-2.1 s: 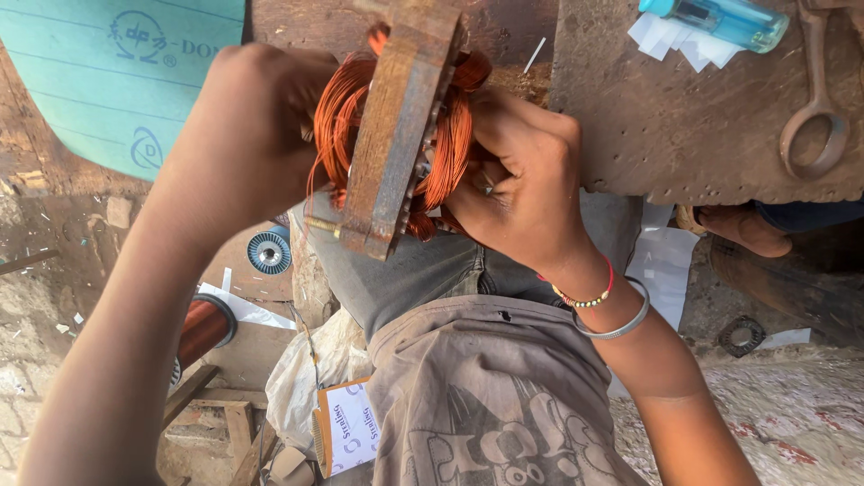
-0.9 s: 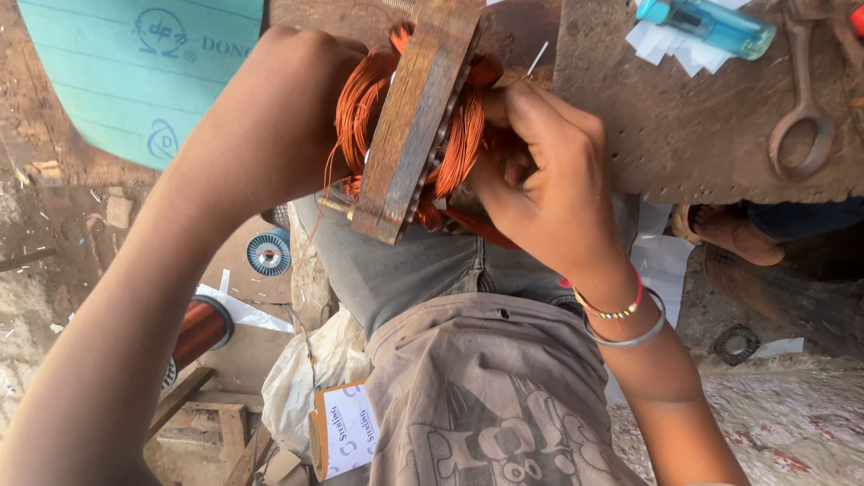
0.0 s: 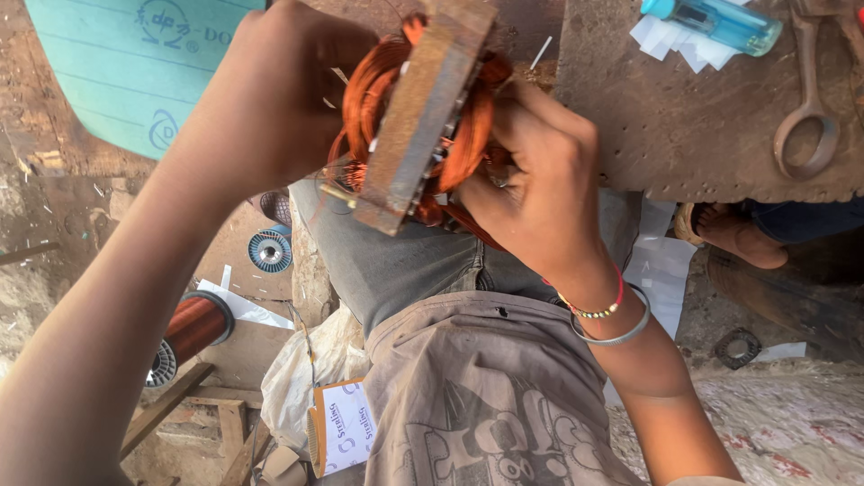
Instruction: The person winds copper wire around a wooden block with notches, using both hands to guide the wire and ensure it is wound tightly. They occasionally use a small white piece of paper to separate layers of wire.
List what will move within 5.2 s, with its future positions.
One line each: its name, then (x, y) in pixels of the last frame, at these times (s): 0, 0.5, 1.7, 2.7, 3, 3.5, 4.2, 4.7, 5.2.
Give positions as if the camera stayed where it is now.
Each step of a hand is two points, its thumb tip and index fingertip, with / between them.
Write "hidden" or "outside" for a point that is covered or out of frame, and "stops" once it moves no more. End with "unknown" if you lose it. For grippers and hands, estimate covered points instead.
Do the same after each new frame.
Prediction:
stator block with copper wire coils: (423, 116) (423, 122) (411, 126) (412, 127) (414, 129) (422, 121) (422, 120) (446, 137) (446, 137)
small white paper piece: hidden hidden hidden hidden hidden hidden (641, 47) (625, 84) (649, 55)
left hand: (385, 110)/(393, 73) (380, 116)/(385, 90) (359, 136)/(362, 127) (361, 138)/(344, 131) (378, 134)/(369, 119) (379, 121)/(363, 110) (369, 129)/(372, 130) (396, 311)/(433, 289) (648, 156)/(666, 64)
right hand: (462, 156)/(459, 128) (457, 165)/(448, 134) (485, 182)/(460, 176) (482, 198)/(461, 184) (489, 192)/(458, 171) (481, 182)/(467, 169) (628, 102)/(621, 69) (784, 135)/(804, 98) (750, 142)/(748, 108)

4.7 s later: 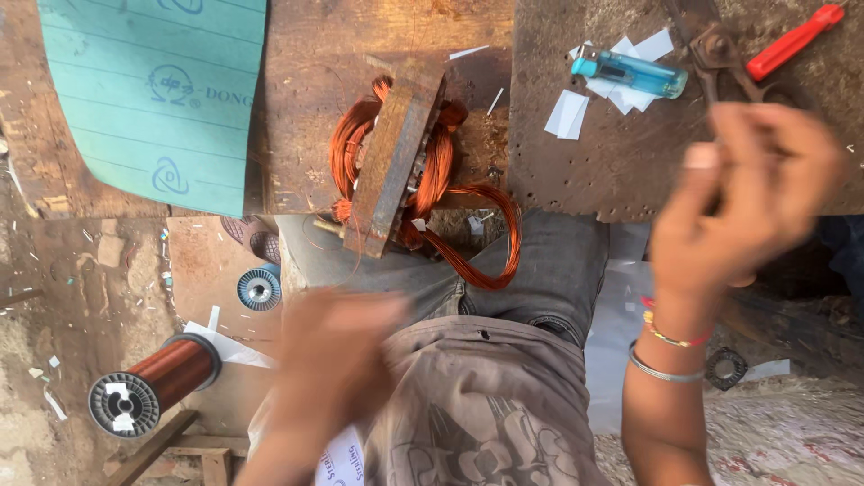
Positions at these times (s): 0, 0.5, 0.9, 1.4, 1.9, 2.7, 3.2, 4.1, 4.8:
rusty metal scissors: (721, 70) (721, 70) (721, 70) (711, 95) (607, 320) (571, 342) (722, 195) (721, 109) (721, 109)
small white paper piece: (568, 115) (585, 90) (566, 98) (593, 185) (595, 218) (594, 241) (559, 278) (531, 300) hidden
left hand: (370, 324)/(405, 303) (590, 176)/(595, 97) (554, 181)/(558, 100) (573, 244)/(578, 196) (615, 230)/(621, 211) (593, 243)/(594, 234) (580, 293)/(591, 275) (504, 316)/(511, 294) (173, 219)/(170, 229)
right hand: (703, 155)/(715, 124) (677, 162)/(671, 133) (614, 129)/(589, 97) (718, 179)/(729, 154) (577, 370)/(565, 349) (532, 400)/(531, 362) (657, 277)/(737, 224) (527, 328)/(547, 291) (468, 190)/(469, 186)

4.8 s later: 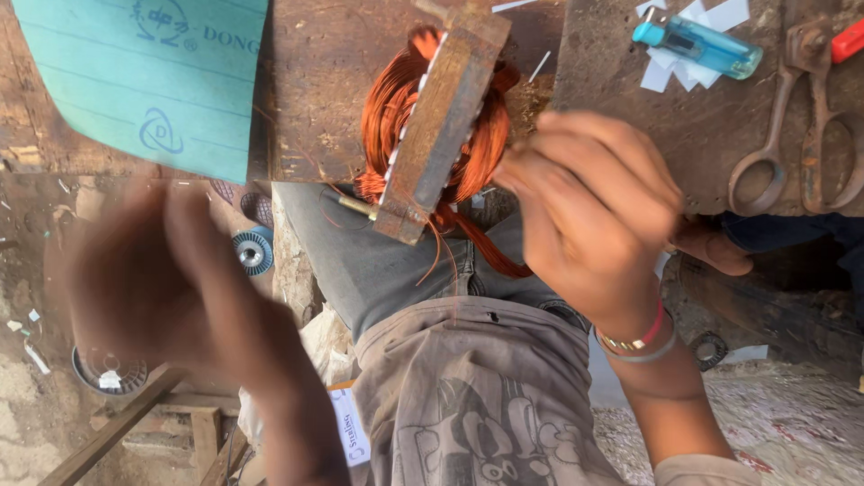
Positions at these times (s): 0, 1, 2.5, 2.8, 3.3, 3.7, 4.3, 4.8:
left hand: (184, 185)/(180, 196) (382, 140)/(375, 130) (417, 255)/(339, 162) (482, 268)/(495, 228) (502, 222)/(481, 213) (496, 226)/(484, 208) (432, 133)/(427, 122) (389, 229)/(383, 168)
right hand: (515, 167)/(519, 163) (488, 172)/(476, 150) (524, 236)/(509, 233) (525, 257)/(522, 241) (633, 189)/(649, 141) (567, 180)/(535, 162) (545, 136)/(524, 129) (546, 116)/(530, 108)

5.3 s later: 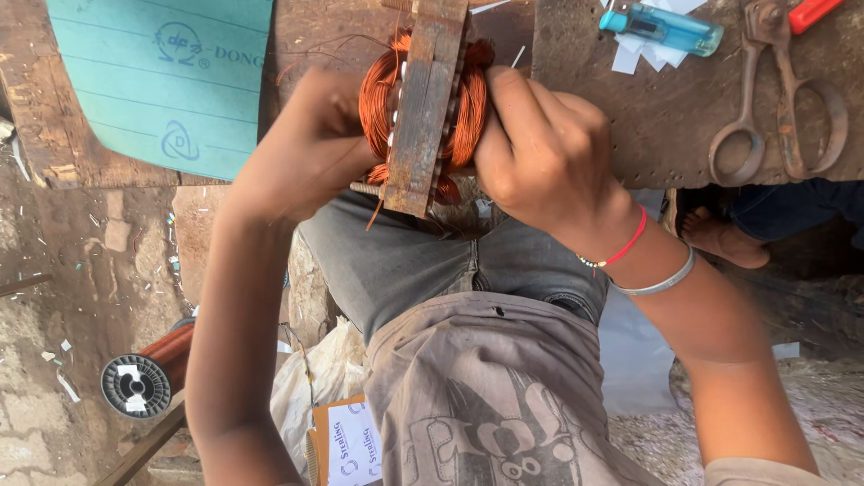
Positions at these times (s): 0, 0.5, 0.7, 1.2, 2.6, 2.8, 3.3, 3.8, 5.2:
stator block with copper wire coils: (425, 105) (425, 109) (423, 106) (435, 113) (433, 108) (458, 102) (418, 105) (429, 106) (434, 105)
left hand: (411, 142)/(426, 129) (388, 124)/(408, 113) (396, 112)/(402, 115) (401, 116)/(417, 112) (391, 136)/(399, 109) (416, 124)/(430, 83) (403, 112)/(415, 54) (409, 120)/(426, 65) (419, 131)/(423, 82)
right hand: (501, 123)/(504, 110) (508, 133)/(488, 131) (515, 137)/(491, 127) (470, 162)/(495, 142) (508, 137)/(504, 143) (493, 132)/(524, 139) (458, 159)/(469, 164) (489, 134)/(477, 134) (475, 137)/(487, 134)

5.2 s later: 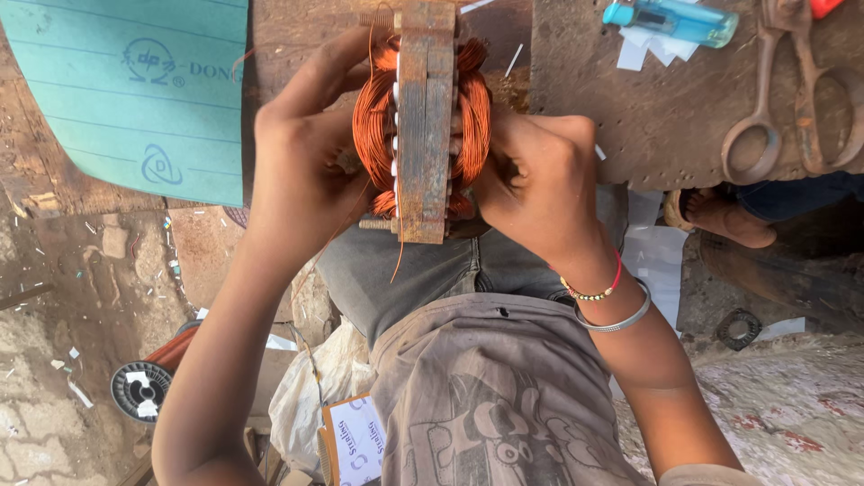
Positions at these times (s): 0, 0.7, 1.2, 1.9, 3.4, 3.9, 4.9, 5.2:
left hand: (410, 145)/(412, 95) (411, 147)/(422, 93) (411, 146)/(414, 94) (406, 130)/(404, 74) (397, 138)/(394, 80) (391, 142)/(395, 91) (383, 143)/(398, 88) (399, 141)/(406, 81)
right hand: (471, 146)/(483, 143) (475, 139)/(463, 141) (462, 151)/(455, 104) (469, 147)/(479, 136) (464, 155)/(464, 134) (473, 160)/(486, 144) (466, 141)/(452, 100) (471, 136)/(472, 132)

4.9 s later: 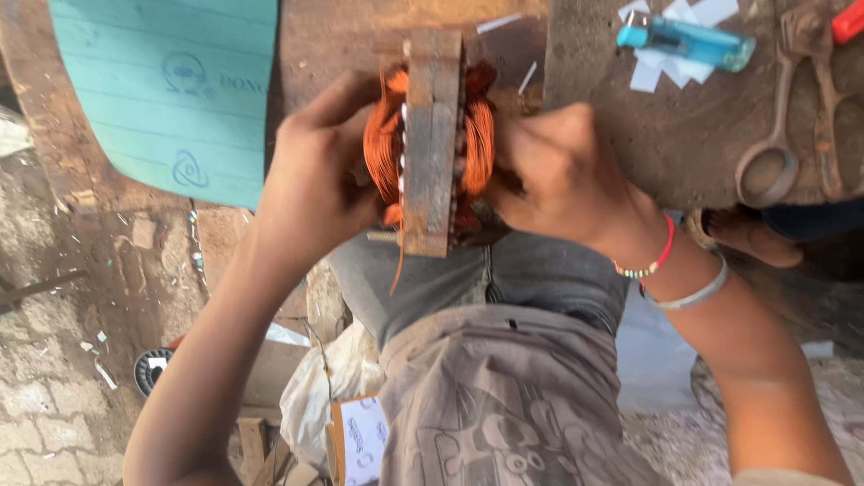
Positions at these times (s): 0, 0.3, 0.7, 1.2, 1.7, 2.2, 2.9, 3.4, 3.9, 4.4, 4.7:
stator block with copper wire coils: (431, 142) (430, 142) (432, 141) (428, 136) (427, 143) (430, 144) (426, 144) (420, 141) (422, 137) (412, 148) (424, 149)
left hand: (396, 164)/(412, 112) (411, 163)/(420, 106) (427, 158)/(425, 118) (428, 151)/(424, 120) (401, 162)/(405, 115) (401, 160)/(404, 117) (382, 166)/(401, 128) (385, 151)/(395, 117) (380, 154)/(389, 122) (397, 166)/(402, 127) (375, 176)/(392, 122)
right hand: (476, 165)/(465, 126) (482, 159)/(483, 156) (482, 163)/(466, 143) (458, 167)/(463, 145) (462, 161)/(462, 142) (468, 177)/(463, 155) (478, 172)/(491, 161) (471, 167)/(484, 159) (473, 165)/(458, 134) (447, 169)/(447, 123) (463, 182)/(458, 149)

